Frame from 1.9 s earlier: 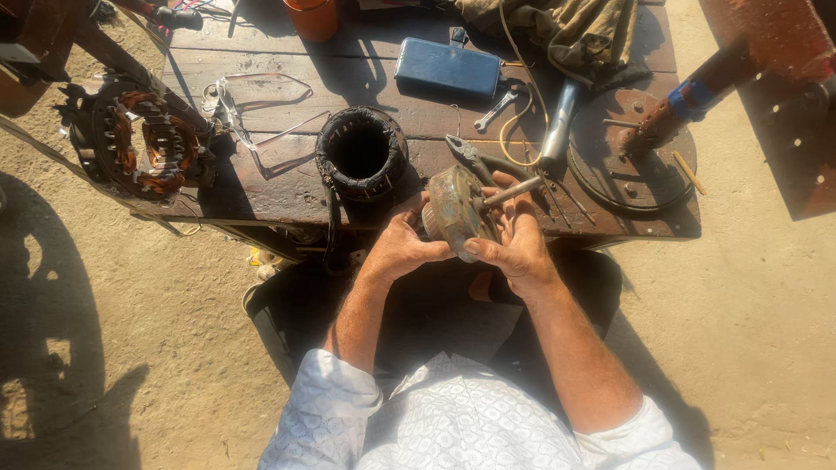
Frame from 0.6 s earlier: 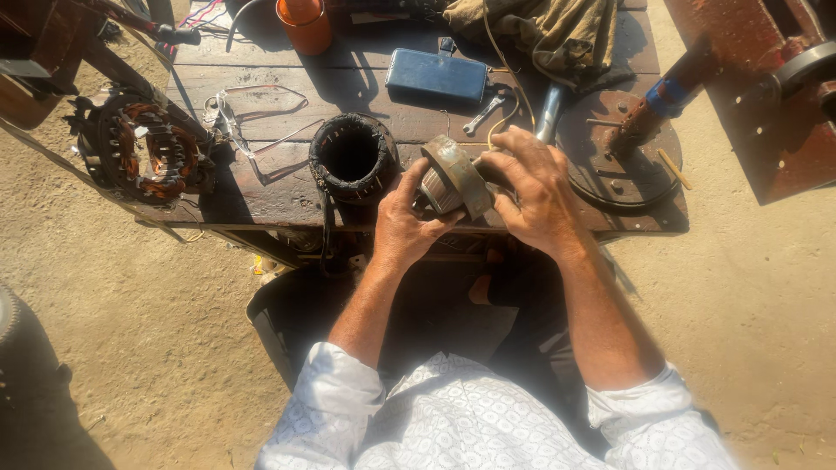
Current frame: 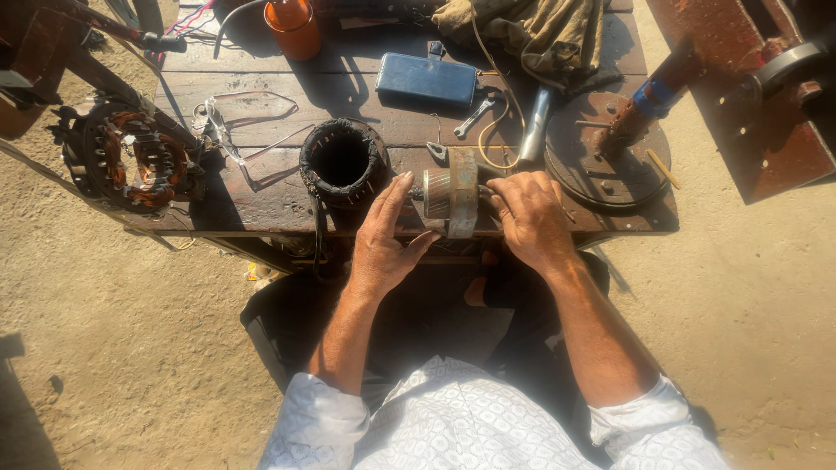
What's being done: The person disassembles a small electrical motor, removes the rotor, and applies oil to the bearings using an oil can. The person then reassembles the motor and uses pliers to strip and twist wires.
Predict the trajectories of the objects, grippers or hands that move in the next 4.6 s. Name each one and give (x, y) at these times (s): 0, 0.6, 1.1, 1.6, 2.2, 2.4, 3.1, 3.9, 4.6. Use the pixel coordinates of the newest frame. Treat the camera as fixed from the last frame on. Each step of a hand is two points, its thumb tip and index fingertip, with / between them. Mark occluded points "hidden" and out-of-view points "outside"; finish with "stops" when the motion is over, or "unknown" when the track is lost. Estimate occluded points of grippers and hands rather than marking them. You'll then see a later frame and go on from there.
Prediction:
rotor with shaft and grey end cover: (455, 193) (451, 187) (436, 182) (429, 152) (407, 156) stops
pliers with dark handles: (440, 155) (440, 155) (440, 155) (440, 155) (440, 155) (440, 155) (440, 155) (440, 155) (507, 166)
dark power cord: (320, 234) (320, 234) (320, 234) (314, 237) (298, 224) (278, 223) (269, 228) (267, 238) (267, 238)
left hand: (439, 238)/(410, 174) (394, 278)/(383, 251) (390, 287)/(378, 267) (333, 283)/(309, 271) (286, 255)/(282, 259) (251, 254)/(250, 254) (268, 277)/(227, 276) (393, 200)/(333, 103) (387, 190)/(340, 129)
right hand: (493, 198)/(490, 184) (492, 181)/(486, 169) (491, 173)/(480, 160) (490, 134)/(484, 115) (421, 277)/(423, 262) (435, 297)/(438, 287) (435, 313)/(434, 298) (462, 237)/(474, 222) (515, 186)/(530, 183)

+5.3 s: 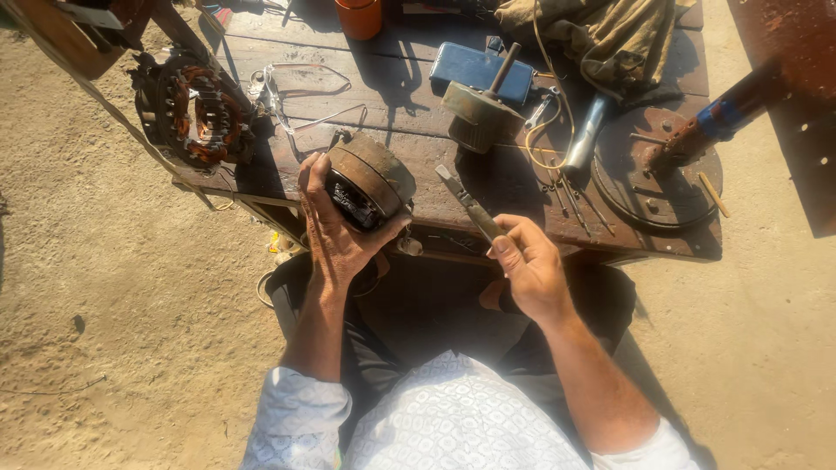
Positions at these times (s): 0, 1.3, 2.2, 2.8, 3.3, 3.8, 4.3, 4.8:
stator with blackened windings: (364, 187) (410, 186) (416, 186) (405, 182) (406, 170) (414, 170) (441, 180) (468, 189)
cup-shaped motor end housing: (381, 163) (400, 152) (384, 164) (368, 168) (370, 163) (377, 161) (369, 176) (371, 183)
pliers with dark handles: (481, 217) (523, 158) stops
left hand: (410, 222)/(323, 158) (431, 236)/(372, 187) (411, 194)/(380, 132) (370, 139)/(379, 130) (362, 127)/(367, 119) (390, 144)/(379, 125) (334, 155)/(334, 146) (336, 159)/(340, 152)
right hand: (502, 238)/(491, 235) (404, 234)/(444, 182) (381, 239)/(445, 149) (387, 240)/(424, 141) (396, 225)/(424, 123) (398, 228)/(425, 132) (434, 236)/(467, 145) (469, 244)/(496, 165)

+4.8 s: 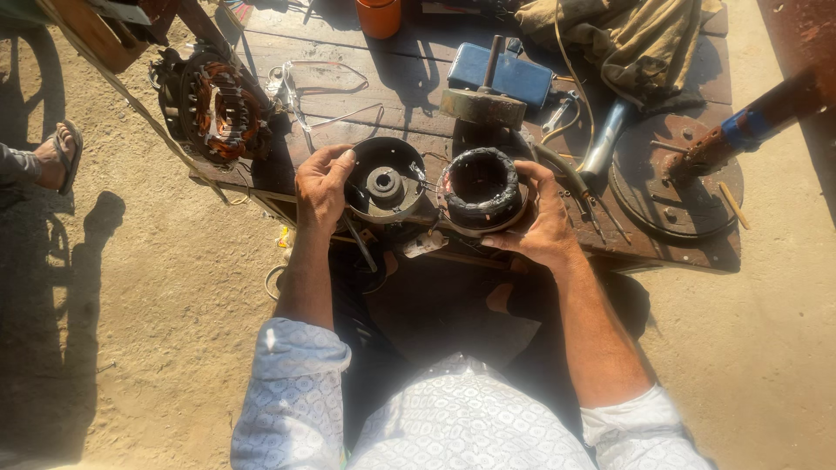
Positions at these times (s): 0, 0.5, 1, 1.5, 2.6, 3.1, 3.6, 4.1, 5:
stator with blackened windings: (482, 189) (481, 194) (484, 195) (481, 197) (501, 197) (495, 195) (494, 194) (494, 193) (508, 184)
cup-shaped motor end housing: (384, 180) (393, 171) (390, 154) (370, 137) (402, 139) (421, 119) (423, 126) (391, 150) (404, 137)
white cylindrical capacitor: (423, 244) (424, 238) (433, 233) (418, 187) (444, 181) stops
dark power cord: (361, 245) (367, 243) (378, 243) (379, 240) (404, 238) stops
left hand: (350, 155)/(354, 148) (356, 148)/(359, 138) (348, 138)/(345, 131) (350, 132)/(326, 126) (397, 169)/(360, 136) (418, 161)/(377, 117) (419, 163)/(378, 121) (393, 182)/(347, 149) (418, 188)/(374, 151)
right hand: (481, 245)/(512, 166) (475, 249)/(495, 205) (475, 250)/(494, 209) (476, 253)/(493, 213) (491, 251)/(504, 217) (481, 248)/(483, 229) unknown

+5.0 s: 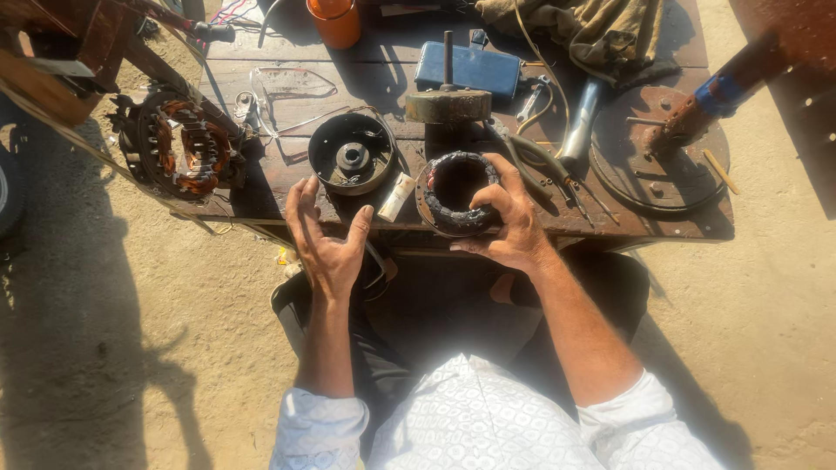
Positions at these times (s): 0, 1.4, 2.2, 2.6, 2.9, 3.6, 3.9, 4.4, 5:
rotor with shaft and grey end cover: (448, 111) (448, 111) (430, 111) (394, 92) (388, 38) (398, 31) stops
stator with blackened windings: (461, 193) (461, 195) (461, 195) (461, 195) (461, 195) (461, 195) (462, 196) (489, 188) (481, 182)
flat blue case: (470, 69) (470, 69) (470, 69) (470, 69) (489, 50) (482, 51) stops
left hand: (369, 210)/(316, 179) (403, 233)/(380, 202) (405, 235)/(380, 199) (402, 233)/(379, 200) (398, 231)/(379, 202) (410, 214)/(382, 200) (417, 234)/(380, 198) (468, 254)/(425, 195) (470, 220)/(424, 167)
right hand: (450, 251)/(468, 207) (487, 150)/(499, 125) (417, 136)/(428, 88) (386, 108)/(394, 66) (378, 52)/(394, 10) (460, 249)/(472, 177) (460, 252)/(477, 203) (482, 241)/(509, 198) (485, 235)/(498, 186)

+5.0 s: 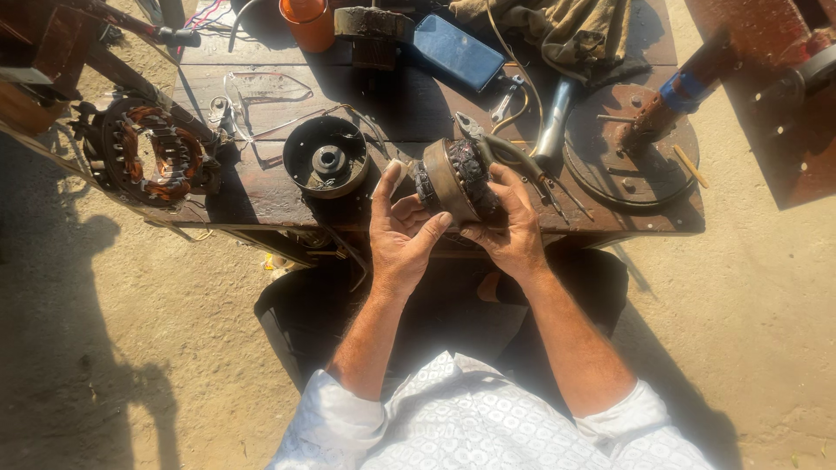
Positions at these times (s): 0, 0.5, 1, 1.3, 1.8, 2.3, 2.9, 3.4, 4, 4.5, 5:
stator with blackened windings: (456, 180) (454, 180) (453, 179) (454, 180) (452, 181) (451, 181) (451, 182) (446, 179) (438, 183) stops
white cylindrical capacitor: (398, 171) (398, 171) (398, 171) (398, 171) (398, 171) (398, 171) (338, 117) (249, 194) (259, 201) stops
left hand: (445, 218)/(399, 166) (444, 217)/(396, 163) (433, 239)/(414, 203) (402, 236)/(385, 207) (332, 202)/(312, 180) (372, 206)/(349, 174) (337, 144)/(319, 126) (252, 211)/(225, 186) (336, 208)/(290, 179) (351, 159)/(324, 143) (339, 190)/(299, 178)
right hand: (460, 233)/(473, 184) (464, 230)/(483, 174) (454, 233)/(479, 180) (454, 230)/(481, 181) (451, 232)/(479, 182) (451, 231)/(482, 177) (453, 234)/(480, 182) (459, 232)/(482, 175) (427, 112)/(439, 56) (459, 95)/(472, 37) (427, 48)/outside

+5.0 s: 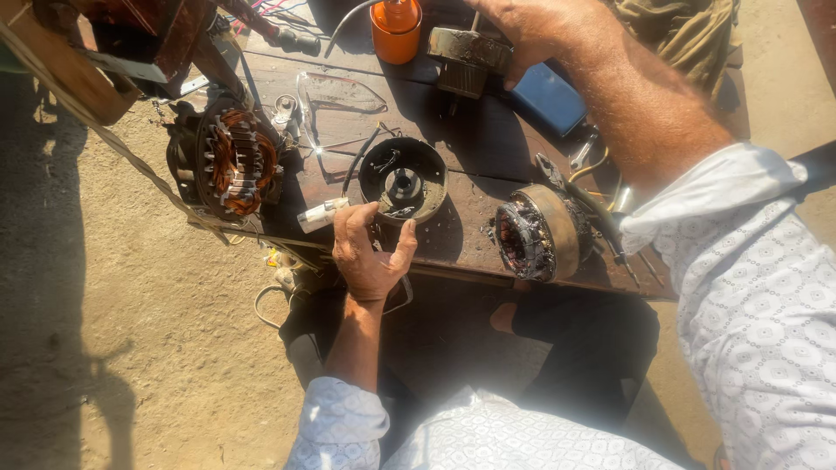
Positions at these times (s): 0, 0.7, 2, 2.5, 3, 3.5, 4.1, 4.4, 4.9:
rotor with shaft and grey end cover: (468, 56) (482, 77) (583, 235) (627, 308) (607, 331) (558, 314) (479, 301) (492, 319) (517, 330)
cup-shaped motor end housing: (402, 180) (402, 180) (402, 180) (402, 180) (409, 196) (403, 264) (408, 300) (410, 324) (436, 349)
white cylindrical capacitor: (323, 214) (323, 214) (323, 214) (350, 227) (373, 237) (402, 307) (422, 332) hidden hidden
dark power cord: (406, 286) (406, 286) (406, 286) (406, 286) (424, 280) hidden hidden hidden hidden
left hand: (411, 220)/(375, 203) (428, 222)/(381, 190) outside (379, 179)/(325, 144) (386, 187)/(382, 189) (382, 256)/(386, 232) (412, 307)/(385, 258) (434, 344)/(386, 280) (474, 349)/(407, 306)
right hand: (515, 85)/(479, 5) (528, 118)/(508, 45) (584, 271)/(649, 205) (583, 325)/(666, 281) (570, 354)/(632, 308) (534, 346)/(593, 288) (494, 324)/(521, 270) (488, 355)/(536, 290) (495, 378)/(555, 312)

